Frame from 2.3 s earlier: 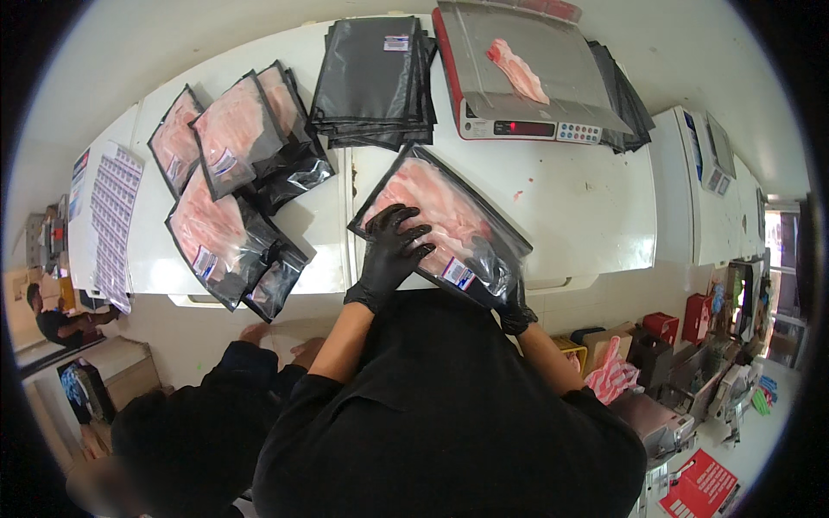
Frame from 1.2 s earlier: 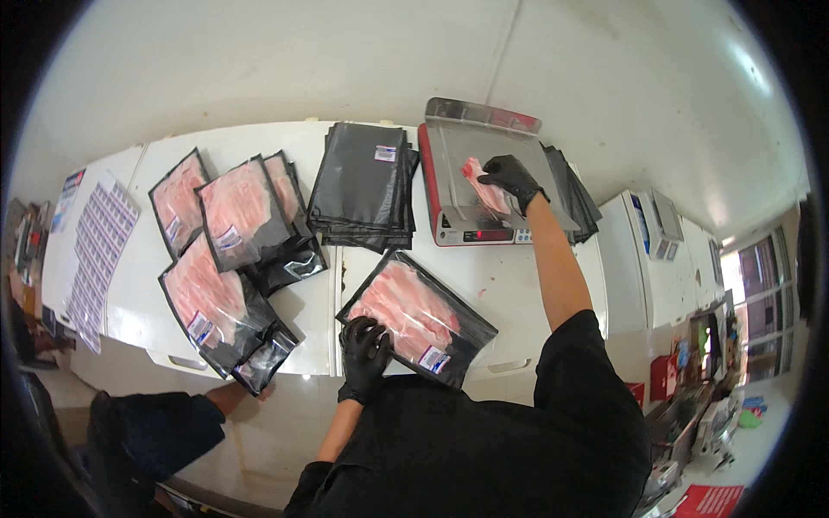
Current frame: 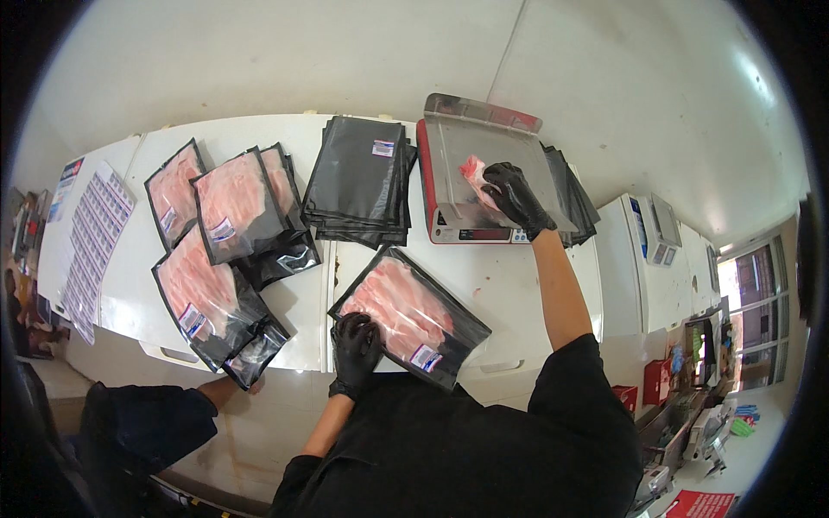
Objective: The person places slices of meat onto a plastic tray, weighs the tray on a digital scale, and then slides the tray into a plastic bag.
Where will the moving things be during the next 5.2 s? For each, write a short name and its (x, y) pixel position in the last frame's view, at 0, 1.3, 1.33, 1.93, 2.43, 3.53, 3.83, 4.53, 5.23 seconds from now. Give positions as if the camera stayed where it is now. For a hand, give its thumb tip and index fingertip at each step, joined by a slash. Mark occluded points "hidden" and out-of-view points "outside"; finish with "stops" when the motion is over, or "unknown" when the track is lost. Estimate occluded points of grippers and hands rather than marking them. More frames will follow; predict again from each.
small pale meat slice: (482, 185) (513, 347) (513, 347) (487, 340) (486, 362) (407, 316) hidden hidden hidden
left hand: (376, 335)/(374, 327) (511, 351)/(506, 335) (512, 351)/(505, 335) (491, 349)/(485, 344) (406, 387)/(405, 373) (462, 357)/(462, 350) (394, 322)/(391, 312) (419, 338)/(417, 314) (396, 351)/(396, 338)
right hand: (490, 186)/(490, 179) (523, 345)/(524, 327) (524, 345)/(524, 327) (501, 360)/(493, 337) (495, 364)/(483, 351) (417, 328)/(402, 310) (412, 335)/(401, 317) (489, 358)/(475, 353) (475, 182)/(487, 176)

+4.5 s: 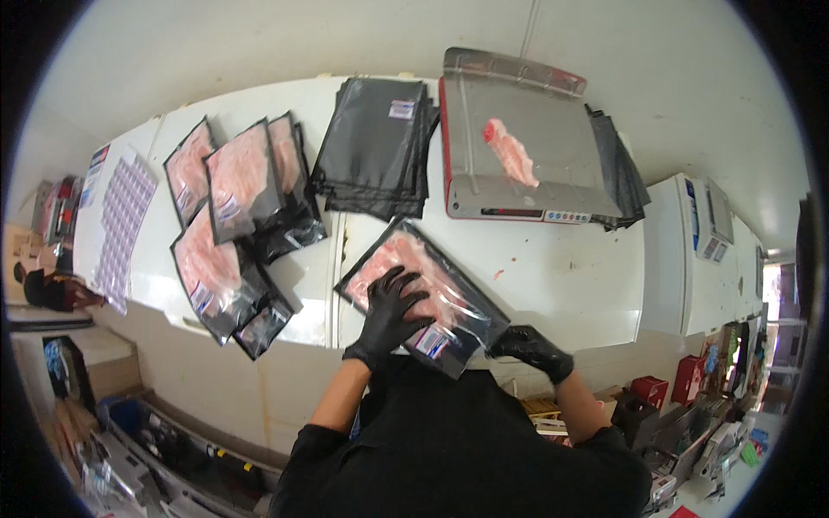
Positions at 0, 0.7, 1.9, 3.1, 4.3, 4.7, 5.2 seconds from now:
long pink meat slice: (510, 153) (511, 152) (515, 230) (411, 329) (397, 320) (404, 310) (530, 274)
red-tipped pink meat slice: hidden hidden (527, 163) (510, 159) (501, 151) (537, 151) (583, 309)
left hand: (429, 319)/(427, 293) (397, 334)/(397, 322) (466, 299)/(466, 282) (407, 325)/(410, 312) (389, 317)/(395, 309) (395, 308)/(399, 294) (531, 278)/(535, 254)
right hand: (502, 349)/(488, 340) (503, 146)/(518, 139) (529, 239)/(524, 193) (509, 141)/(508, 135) (500, 143)/(491, 132) (553, 147)/(550, 136) (606, 292)/(596, 275)

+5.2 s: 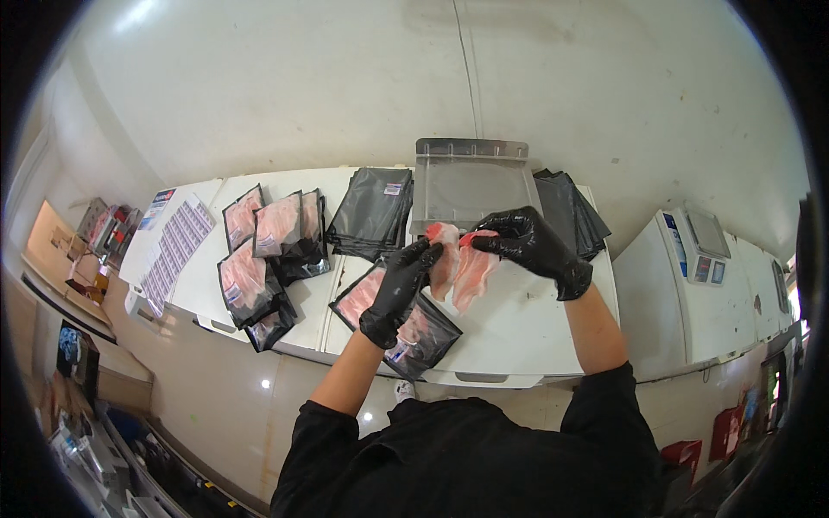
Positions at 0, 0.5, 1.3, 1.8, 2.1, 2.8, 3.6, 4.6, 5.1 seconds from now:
long pink meat slice: (443, 259) (481, 281) (493, 328) (487, 345) (507, 329) (464, 315) (465, 376) (412, 323) hidden
red-tipped pink meat slice: (474, 268) (499, 286) (502, 330) (501, 345) (517, 329) (474, 316) (475, 374) (416, 323) hidden
left hand: (435, 252)/(442, 242) (495, 291)/(489, 273) (497, 325)/(495, 311) (495, 333)/(500, 323) (495, 317)/(501, 305) (454, 312)/(457, 305) (436, 355)/(431, 344) (433, 362)/(435, 349) (384, 290)/(387, 283)
right hand: (479, 245)/(476, 239) (500, 264)/(498, 260) (506, 316)/(499, 299) (500, 307)/(487, 290) (499, 310)/(491, 299) (492, 320)/(476, 311) (476, 383)/(470, 365) (429, 340)/(427, 327) (438, 360)/(438, 350)

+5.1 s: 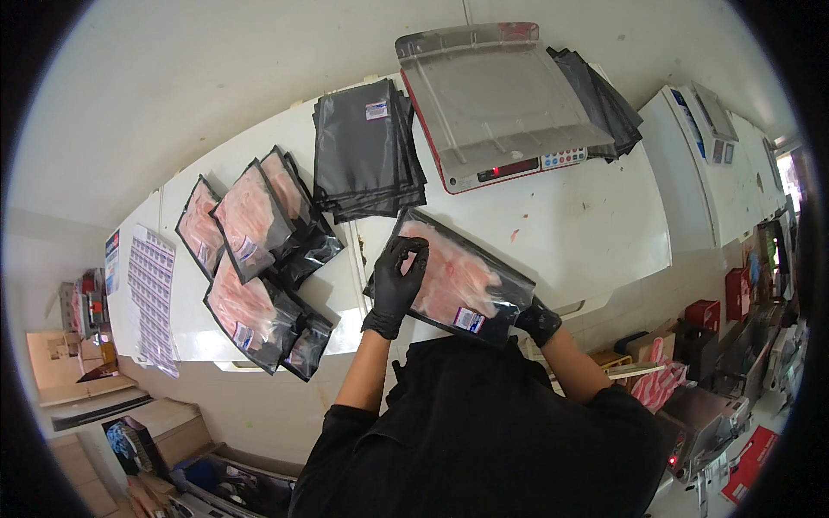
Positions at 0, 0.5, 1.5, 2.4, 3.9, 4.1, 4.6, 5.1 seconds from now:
left hand: (425, 256)/(426, 246) (443, 268)/(445, 258) (506, 331)/(510, 309) (511, 336)/(520, 319) (451, 267)/(455, 246) (452, 263)/(460, 242) (422, 314)/(423, 313) (485, 334)/(493, 335)
right hand: (495, 296)/(489, 283) (479, 289)/(473, 279) (494, 282)/(478, 274) (511, 298)/(497, 290) (510, 284)/(499, 273) (501, 285)/(494, 271) (550, 270)/(547, 261) (512, 274)/(514, 280)

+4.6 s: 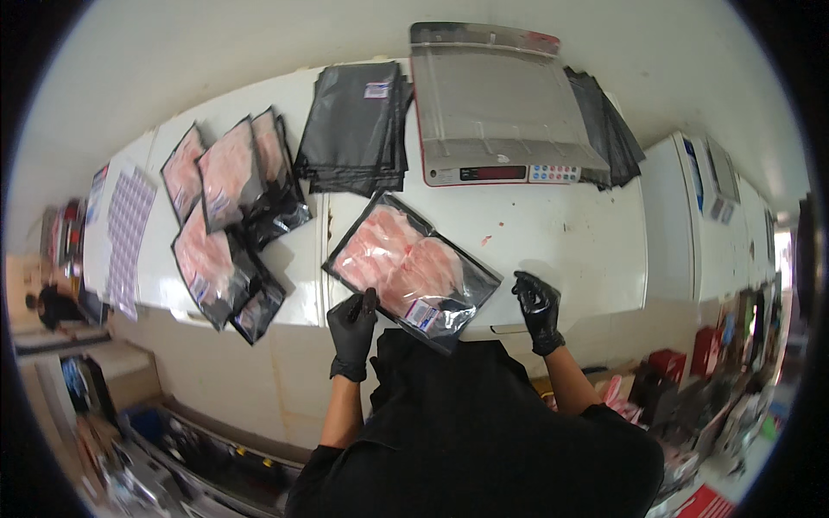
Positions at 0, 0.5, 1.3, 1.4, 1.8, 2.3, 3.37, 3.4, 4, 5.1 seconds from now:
black-backed plastic bag of sliced meat: (411, 271) (404, 269) (316, 252) (239, 210) (200, 209) stops
empty black plastic bag with label: (352, 118) (352, 118) (352, 118) (352, 118) (352, 118) (352, 118) (351, 116) (351, 116) (376, 202) (345, 246)
left hand: (376, 300)/(378, 300) (437, 334)/(446, 337) (225, 307)/(240, 298) (161, 281)/(179, 279) (230, 299)/(238, 308) (310, 338)/(317, 341) (316, 338)/(328, 344) (317, 339)/(329, 345) (309, 323)/(324, 327) (323, 283)/(329, 277)
right hand: (516, 285)/(515, 274) (476, 280)/(478, 287) (336, 176)/(323, 174) (268, 172)/(260, 158) (287, 209)/(285, 200) (366, 140)/(362, 140) (352, 152)/(354, 150) (354, 152)/(355, 150) (371, 258)/(374, 264) (401, 221)/(415, 220)

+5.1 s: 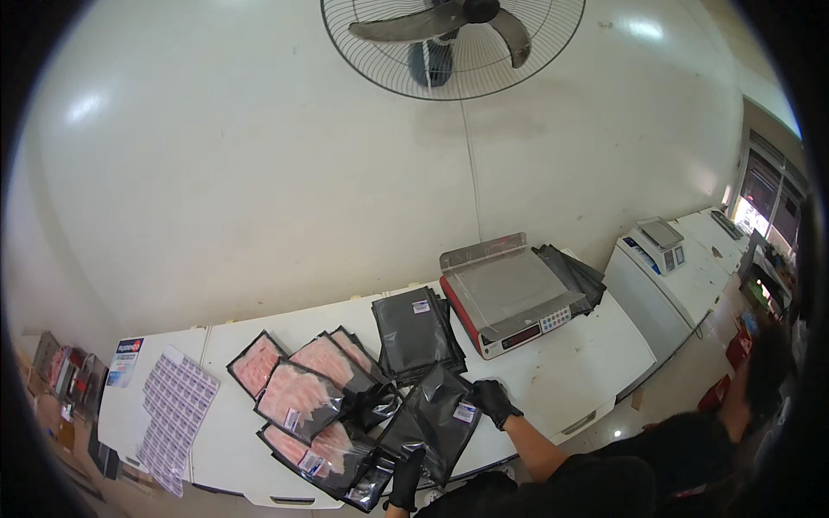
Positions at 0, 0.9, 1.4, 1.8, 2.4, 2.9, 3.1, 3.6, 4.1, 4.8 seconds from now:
empty black plastic bag with label: (434, 421) (480, 395) stops
left hand: (424, 450)/(424, 448) (391, 438)/(389, 418) (431, 415)/(437, 386) (468, 389)/(473, 364) (566, 436)/(577, 428) (515, 466)/(526, 468) (495, 476)/(505, 482) (500, 487)/(506, 491) outside outside
right hand: (467, 396)/(475, 394) (525, 408)/(532, 396) (542, 411)/(549, 396) (572, 447)/(579, 437) (563, 499)/(573, 492) outside outside outside outside outside

